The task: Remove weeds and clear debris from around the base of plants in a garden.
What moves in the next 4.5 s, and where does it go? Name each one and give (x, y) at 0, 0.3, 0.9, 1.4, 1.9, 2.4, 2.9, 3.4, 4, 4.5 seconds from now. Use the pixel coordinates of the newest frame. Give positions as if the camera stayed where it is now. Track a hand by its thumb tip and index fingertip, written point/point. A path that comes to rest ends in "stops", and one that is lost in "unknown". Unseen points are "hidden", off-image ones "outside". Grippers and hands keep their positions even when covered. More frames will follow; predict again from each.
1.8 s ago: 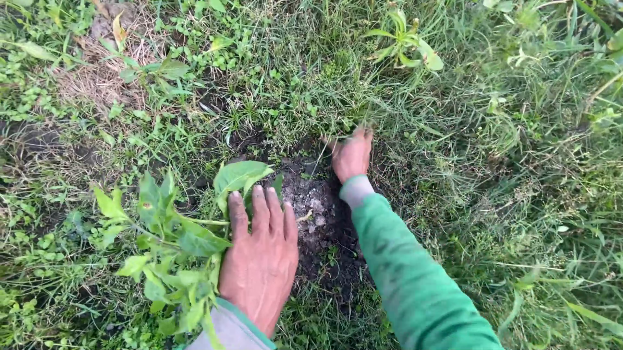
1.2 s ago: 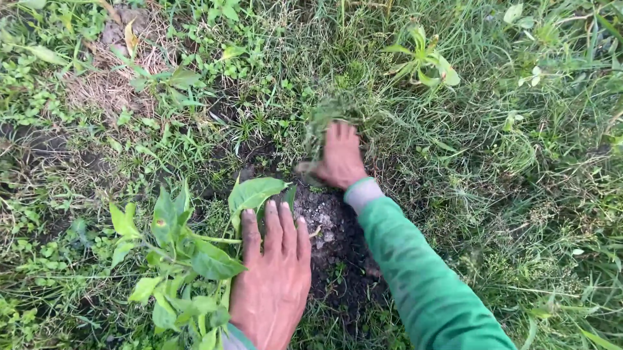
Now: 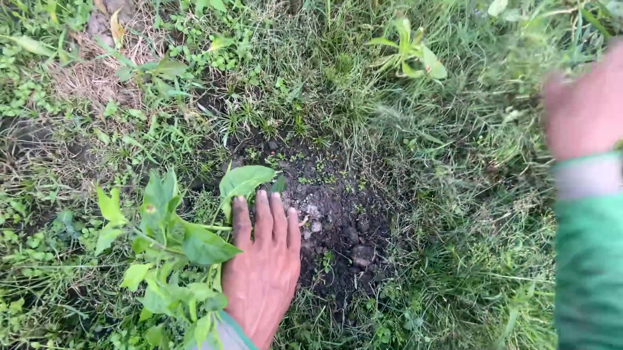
small leafy pepper plant: (177, 251) (181, 249) (179, 249) (176, 247) (175, 249) (178, 241) (185, 237) (189, 236) (190, 234) (191, 228)
right hand: (554, 80)/(563, 89) (313, 148)/(326, 137) (304, 119)/(312, 120) (300, 147)/(290, 142) (259, 167)/(260, 144) (418, 117)/(420, 112) (332, 153)/(329, 150) (349, 145)/(351, 143) (318, 170)/(317, 162) (337, 170)/(332, 162)

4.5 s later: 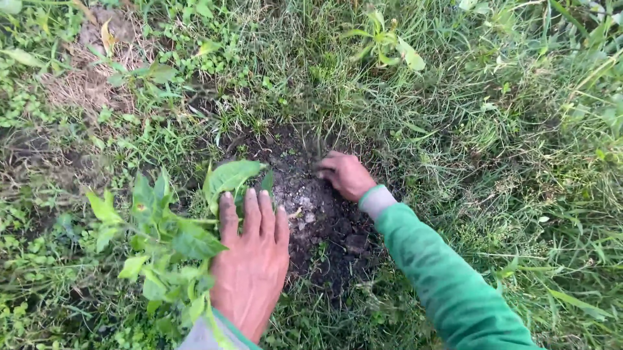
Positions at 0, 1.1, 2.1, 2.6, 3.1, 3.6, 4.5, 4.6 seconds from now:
small leafy pepper plant: (167, 238) (167, 236) (173, 224) (174, 225) (185, 208) (294, 196) (319, 158) (351, 133)
left hand: (275, 246)/(276, 200) (279, 246)/(281, 200) (279, 242)/(282, 196) (279, 243)/(281, 199) (265, 240)/(274, 191) (322, 342)/(360, 312) (289, 250)/(277, 235) (284, 230)/(281, 227)
right hand: (321, 172)/(315, 164) (333, 166)/(338, 164) (334, 186)/(333, 172) (353, 172)/(343, 166) (384, 100)/(382, 90) (338, 249)/(338, 233) (294, 241)/(298, 229) (294, 234)/(298, 219)

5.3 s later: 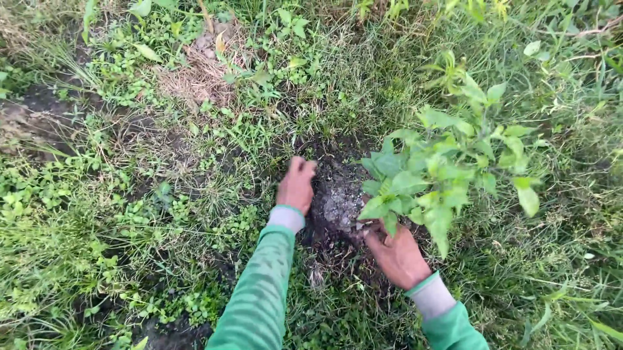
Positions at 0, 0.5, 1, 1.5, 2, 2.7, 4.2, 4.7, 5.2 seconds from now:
small leafy pepper plant: (446, 163) (437, 165) (451, 168) (437, 191) (420, 179) stops
left hand: (304, 178)/(314, 166) (308, 215)/(307, 197) (300, 190)/(293, 188) (296, 196)/(301, 177) (339, 282)/(340, 275) (335, 299)/(339, 277) (321, 299)/(313, 275) (320, 301)/(307, 271) (342, 258)/(332, 227)
right hand: (368, 234)/(367, 211) (366, 234)/(369, 212) (367, 234)/(367, 217) (370, 245)/(372, 239) (416, 253)/(412, 240) (422, 222)/(425, 212) (385, 242)/(395, 226) (429, 163)/(431, 157) (448, 180)/(448, 175)

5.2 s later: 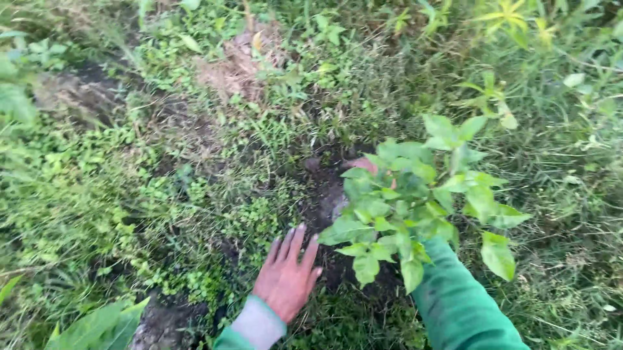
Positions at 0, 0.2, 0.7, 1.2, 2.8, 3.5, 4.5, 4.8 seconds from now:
tall broad-leaved pepper plant: (88, 331) (88, 331) (88, 331) (88, 331) (165, 277) (167, 288) outside (53, 339)
tangle of wiry weeds and dry stems: hidden hidden hidden hidden outside outside outside (40, 326)
left hand: (320, 271)/(314, 238) (318, 224)/(318, 191) (273, 308)/(256, 279) outside outside outside outside/(12, 341) (76, 334)/(78, 327)
right hand: (451, 203)/(452, 198) (443, 237)/(444, 232) (311, 306)/(307, 294) (182, 284)/(185, 275) (242, 295)/(248, 284) (240, 310)/(235, 299) outside/(78, 328) outside/(91, 340)

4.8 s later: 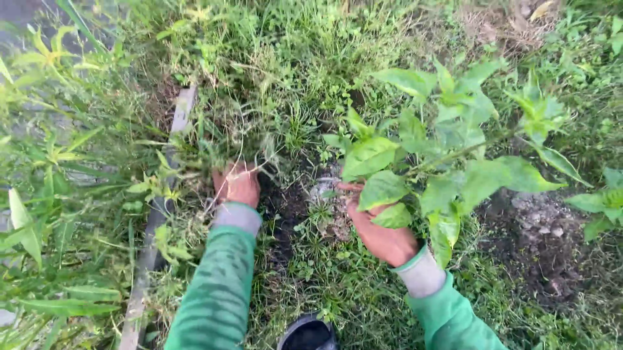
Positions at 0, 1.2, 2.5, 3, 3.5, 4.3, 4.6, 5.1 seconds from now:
tall broad-leaved pepper plant: (448, 156) (468, 147) (473, 150) (470, 153) (462, 159) (462, 159) (468, 153) (470, 155)
tangle of wiry weeds and dry stems: (237, 151) (214, 185) stops
left hand: (251, 173)/(252, 169) (295, 228)/(261, 229) (265, 175)/(268, 168) (264, 172)/(265, 168) (292, 178)/(288, 174) (282, 206)/(285, 200) (301, 195)/(298, 176) (311, 180)/(309, 181)
right hand: (354, 203)/(346, 180) (358, 208)/(357, 170) (358, 209)/(352, 178) (356, 210)/(356, 180) (354, 209)/(353, 187) (358, 208)/(352, 181) (360, 208)/(356, 185) (364, 209)/(357, 182)

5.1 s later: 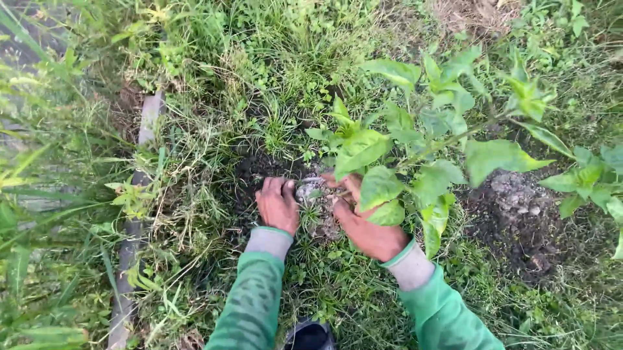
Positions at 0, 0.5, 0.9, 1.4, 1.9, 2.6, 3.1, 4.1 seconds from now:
small spiky grass tuft: hidden hidden hidden (259, 140) (253, 140) (262, 139) (215, 169) hidden
left hand: (287, 181)/(285, 182) (297, 178)/(292, 179) (306, 167)/(299, 160) (313, 157)/(307, 148) (284, 161)/(279, 143) (271, 151)/(270, 139) (258, 178)/(233, 163) (281, 173)/(280, 169)

